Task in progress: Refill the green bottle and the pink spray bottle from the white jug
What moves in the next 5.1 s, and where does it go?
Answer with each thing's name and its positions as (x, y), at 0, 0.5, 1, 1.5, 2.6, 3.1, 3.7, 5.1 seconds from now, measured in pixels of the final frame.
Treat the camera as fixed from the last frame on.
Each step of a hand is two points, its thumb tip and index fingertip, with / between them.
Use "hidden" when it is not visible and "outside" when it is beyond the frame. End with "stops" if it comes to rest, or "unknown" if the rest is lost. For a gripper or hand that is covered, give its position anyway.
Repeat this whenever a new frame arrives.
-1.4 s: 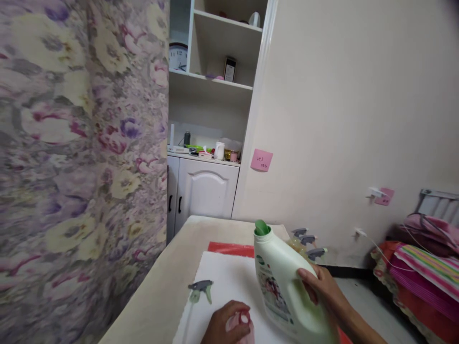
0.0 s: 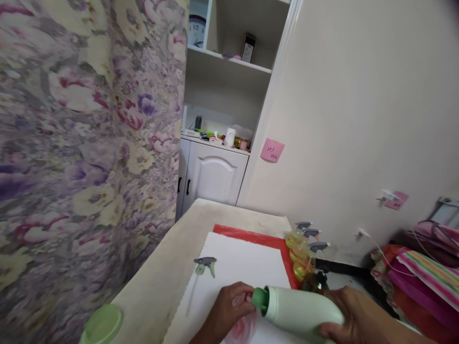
white detergent jug with green spout: (316, 317) (321, 318) (324, 318) (329, 319) (335, 320) stops
right hand: (321, 330)/(328, 321) (322, 326)/(327, 317) (321, 320)/(328, 314) (319, 319)/(330, 313) (319, 316)/(328, 306) (320, 315)/(327, 306) stops

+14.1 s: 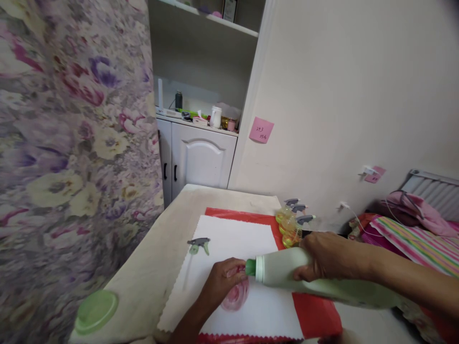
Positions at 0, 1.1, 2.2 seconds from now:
white detergent jug with green spout: (319, 276) (319, 276) (316, 295)
right hand: (296, 277)/(313, 268) (296, 277)/(312, 267) (308, 269)/(315, 279)

